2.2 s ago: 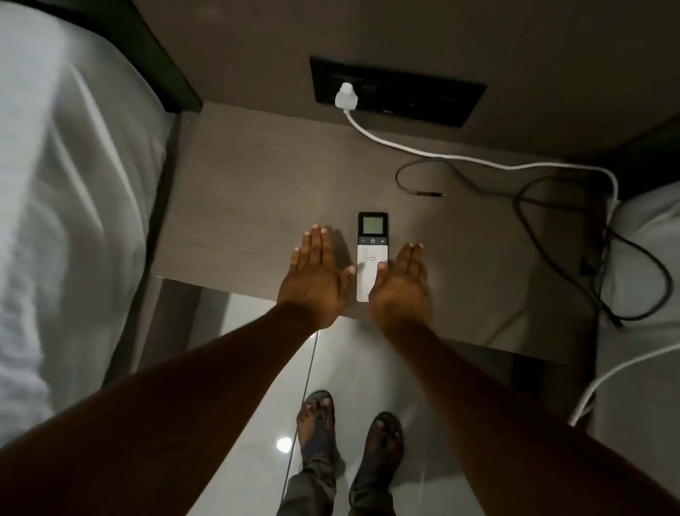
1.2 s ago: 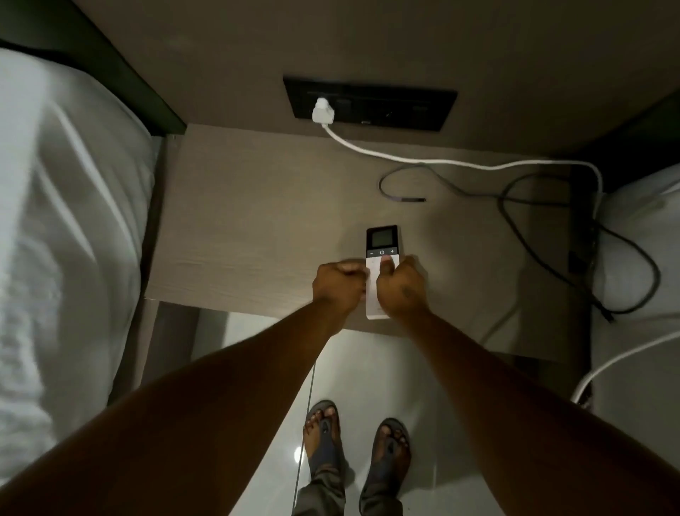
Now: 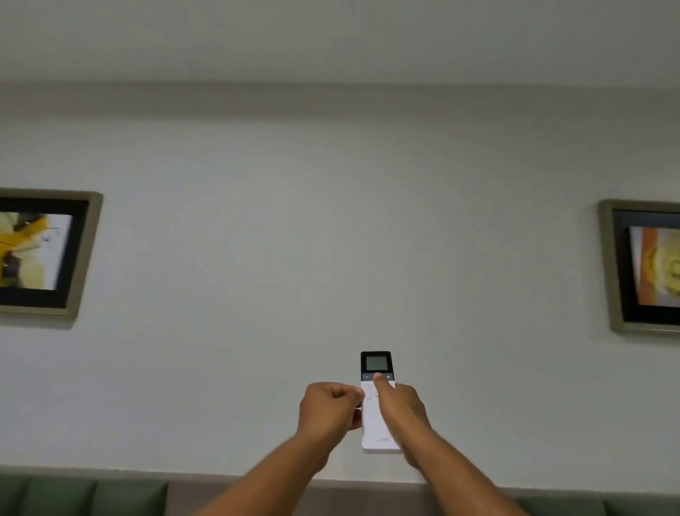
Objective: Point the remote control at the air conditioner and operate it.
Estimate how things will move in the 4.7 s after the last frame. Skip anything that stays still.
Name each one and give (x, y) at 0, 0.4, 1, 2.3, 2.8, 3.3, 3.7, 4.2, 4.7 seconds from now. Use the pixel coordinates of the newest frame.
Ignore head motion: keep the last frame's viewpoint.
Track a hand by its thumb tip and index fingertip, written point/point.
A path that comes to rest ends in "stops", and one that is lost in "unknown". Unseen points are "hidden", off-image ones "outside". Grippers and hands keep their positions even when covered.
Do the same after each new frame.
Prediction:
white and black air conditioner remote: (379, 400) (256, 366) hidden hidden hidden hidden hidden hidden hidden
left hand: (355, 393)/(364, 399) (226, 355)/(240, 368) unknown
right hand: (378, 378)/(373, 396) (257, 349)/(245, 365) unknown

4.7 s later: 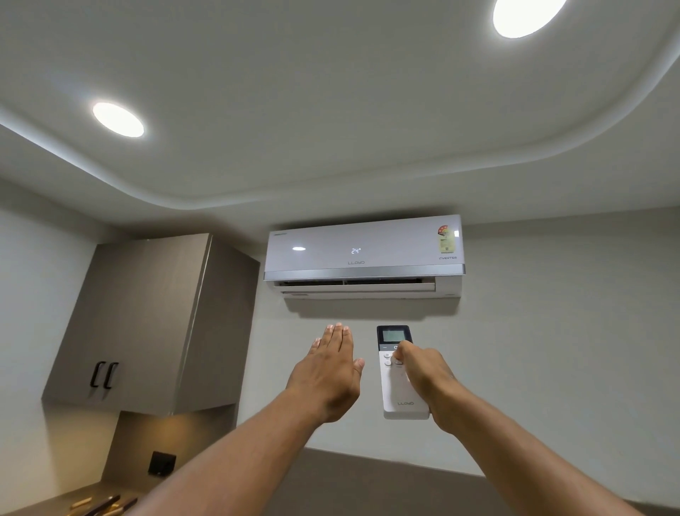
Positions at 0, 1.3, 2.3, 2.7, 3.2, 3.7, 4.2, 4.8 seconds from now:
white and black air conditioner remote: (401, 370) (407, 378) (404, 375) (398, 378) (393, 384) (393, 384) (392, 378) (610, 398)
left hand: (359, 357)/(346, 324) (365, 365)/(352, 334) (361, 362)/(348, 330) (357, 366)/(344, 334) (351, 366)/(340, 334) (351, 369)/(341, 336) (356, 361)/(344, 329) (561, 382)/(534, 344)
right hand: (399, 357)/(394, 368) (407, 364)/(400, 376) (403, 361)/(398, 372) (397, 364)/(390, 375) (392, 371)/(386, 381) (394, 373)/(387, 381) (395, 365)/(389, 373) (629, 390)/(618, 398)

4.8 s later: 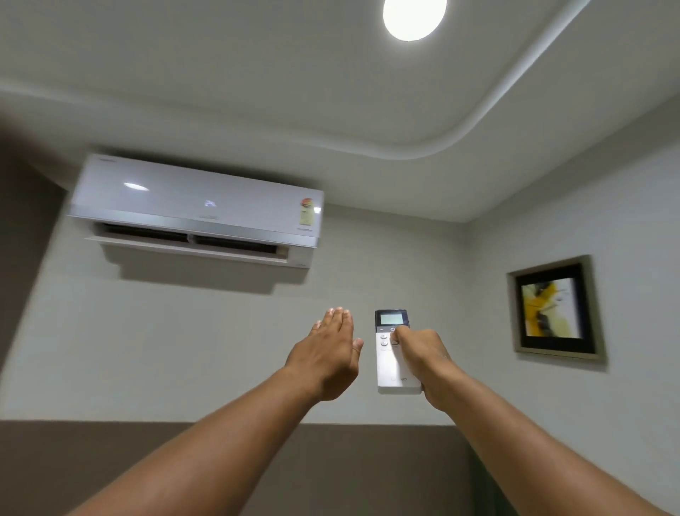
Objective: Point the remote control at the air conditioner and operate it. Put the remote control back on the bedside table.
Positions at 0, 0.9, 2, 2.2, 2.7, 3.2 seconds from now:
white and black air conditioner remote: (395, 350) outside hidden hidden hidden hidden
left hand: (367, 338)/(355, 308) outside unknown
right hand: (408, 343)/(400, 349) outside unknown

